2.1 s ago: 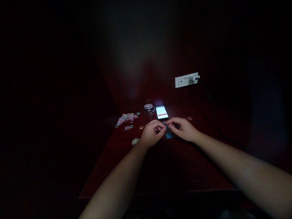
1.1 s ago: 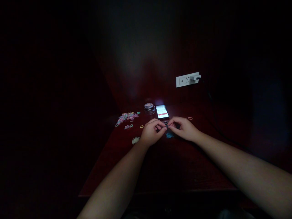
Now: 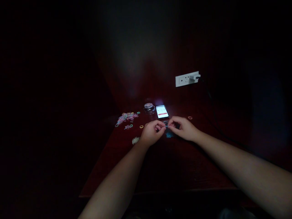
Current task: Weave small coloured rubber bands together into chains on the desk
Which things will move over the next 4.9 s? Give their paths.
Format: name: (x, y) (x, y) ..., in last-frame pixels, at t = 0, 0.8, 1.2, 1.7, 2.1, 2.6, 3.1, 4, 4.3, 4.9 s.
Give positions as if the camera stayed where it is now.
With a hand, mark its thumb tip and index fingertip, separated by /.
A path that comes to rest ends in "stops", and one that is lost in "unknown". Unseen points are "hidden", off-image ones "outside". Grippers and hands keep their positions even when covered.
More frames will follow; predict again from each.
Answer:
small blue rubber band: (167, 127) (167, 127) (168, 128) (167, 126) (166, 127) (168, 134) (168, 136) (168, 135) hidden hidden
left hand: (165, 128)/(165, 127) (165, 128)/(165, 128) (167, 131)/(166, 127) (166, 128)/(166, 127) (161, 127)/(161, 127) (165, 136)/(165, 135) (165, 137)/(165, 137) (167, 137)/(166, 137) (166, 136)/(167, 136) (165, 132)/(167, 134)
right hand: (169, 128)/(169, 128) (170, 127)/(170, 128) (170, 127)/(170, 129) (169, 128)/(168, 126) (172, 128)/(171, 129) (173, 132)/(173, 133) (173, 135)/(173, 135) (173, 135)/(170, 135) (175, 124)/(170, 122) (169, 108)/(166, 104)

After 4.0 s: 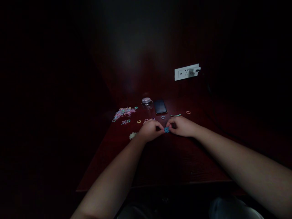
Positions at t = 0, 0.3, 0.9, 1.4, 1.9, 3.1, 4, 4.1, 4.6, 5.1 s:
small blue rubber band: hidden hidden hidden hidden hidden (118, 120) (126, 121) (134, 120) (159, 124) (160, 122)
left hand: (164, 132)/(164, 132) (164, 131)/(164, 131) (163, 127)/(164, 129) (156, 122)/(156, 124) (124, 126)/(121, 122) (117, 123)/(119, 118) (124, 121)/(124, 123) (131, 120)/(132, 122) (158, 124)/(157, 124) (157, 124)/(156, 124)
right hand: (171, 130)/(167, 130) (173, 119)/(168, 117) (168, 103)/(164, 99) (169, 112)/(170, 113) (166, 123)/(168, 124) (168, 122)/(170, 123) (168, 120)/(169, 121) (166, 122)/(166, 122) (161, 124)/(161, 126) (163, 123)/(163, 124)

